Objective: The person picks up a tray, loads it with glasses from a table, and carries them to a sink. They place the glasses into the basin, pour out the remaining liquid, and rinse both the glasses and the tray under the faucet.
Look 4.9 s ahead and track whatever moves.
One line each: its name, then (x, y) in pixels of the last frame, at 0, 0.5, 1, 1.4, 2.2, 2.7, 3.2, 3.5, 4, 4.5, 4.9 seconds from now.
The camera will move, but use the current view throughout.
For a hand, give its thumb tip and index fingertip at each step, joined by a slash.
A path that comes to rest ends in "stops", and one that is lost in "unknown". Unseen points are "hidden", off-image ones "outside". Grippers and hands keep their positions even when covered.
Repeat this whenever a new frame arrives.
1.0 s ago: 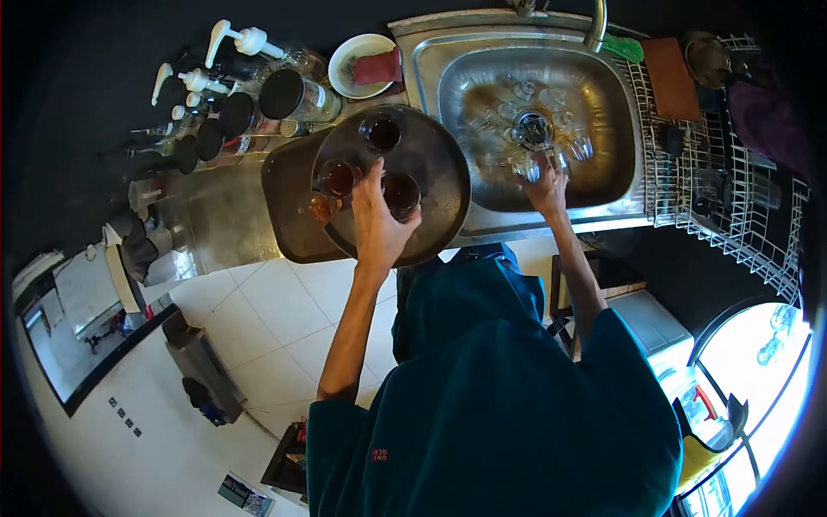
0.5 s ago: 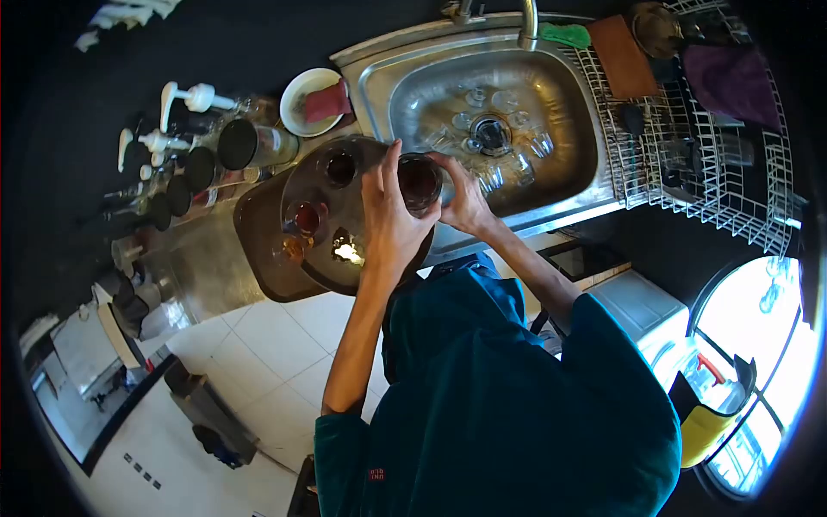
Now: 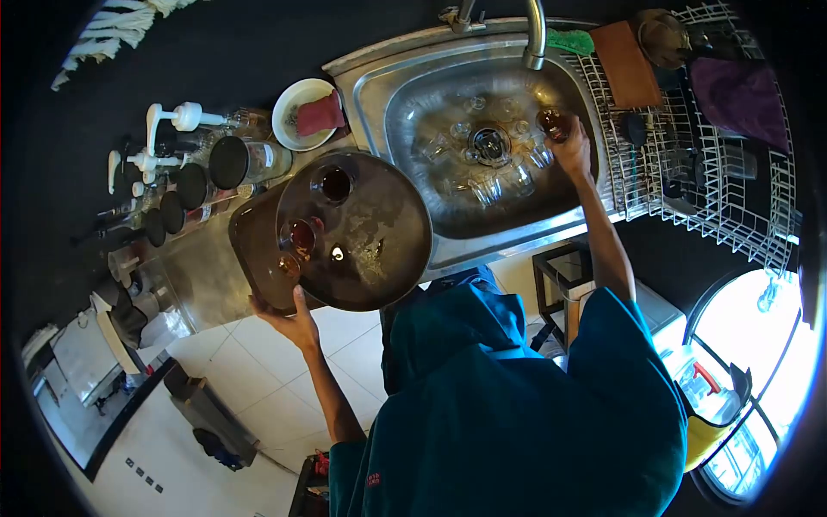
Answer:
glass with amber tea: (288, 266) (288, 266) (283, 271) (285, 270) (320, 227) (441, 123) (424, 117) (430, 116) (431, 114) (429, 118) (427, 121)
glass with dark coffee: (332, 185) (332, 185) (332, 185) (332, 185) (494, 168) (564, 172) (556, 168) (552, 172) stops
left hand: (297, 286)/(252, 293) (316, 270)/(263, 272) (305, 261)/(257, 264) (306, 262)/(272, 264) (347, 229)/(298, 206) (446, 141)/(430, 101) (421, 137)/(421, 104) (418, 128)/(422, 105) (428, 110)/(428, 106) (457, 123)/(449, 95) (311, 278)/(292, 276)
right hand: (548, 136)/(564, 116) (549, 124)/(557, 102) (537, 132)/(551, 109) (361, 207)/(366, 151) (475, 185)/(504, 145) (556, 184)/(575, 155) (554, 187)/(570, 156) (553, 188)/(566, 161) (546, 183)/(560, 159) (549, 175)/(567, 160) (362, 248)/(358, 199)

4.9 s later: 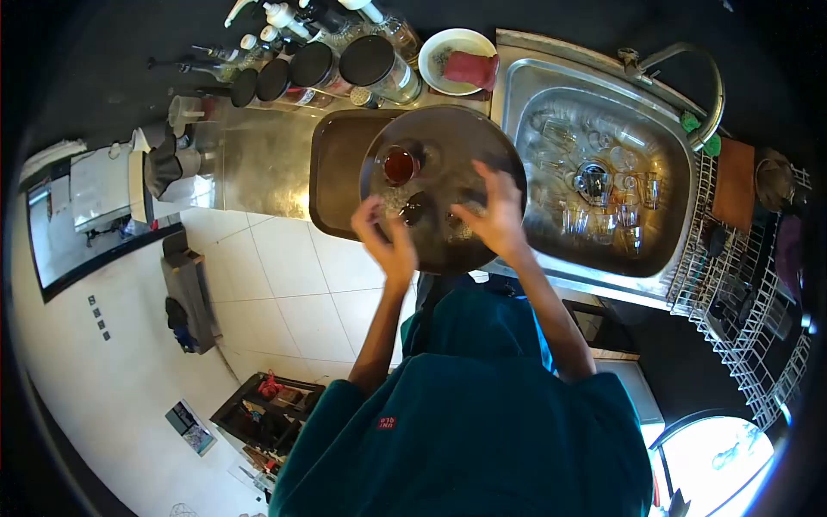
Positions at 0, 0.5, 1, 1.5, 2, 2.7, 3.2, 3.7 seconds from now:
round brown serving tray: (443, 189) (444, 190) (442, 190) (446, 196) (420, 208) (424, 199) (520, 164) (549, 184)
glass with reddish tea: (398, 164) (419, 167) (605, 177) (616, 168) (617, 153) hidden hidden hidden
left hand: (395, 211)/(376, 199) (422, 262)/(429, 257) (415, 255)/(422, 252) (420, 268)/(422, 258) (401, 290)/(404, 279) (394, 286)/(400, 280) (481, 251)/(477, 242) (477, 249)/(474, 240)
right hand: (457, 209)/(481, 163) (407, 189)/(426, 142) (594, 181)/(620, 159) (597, 174)/(617, 144) (596, 161)/(618, 141) (617, 170)/(634, 158) (548, 272)/(565, 259) (551, 270)/(613, 230)

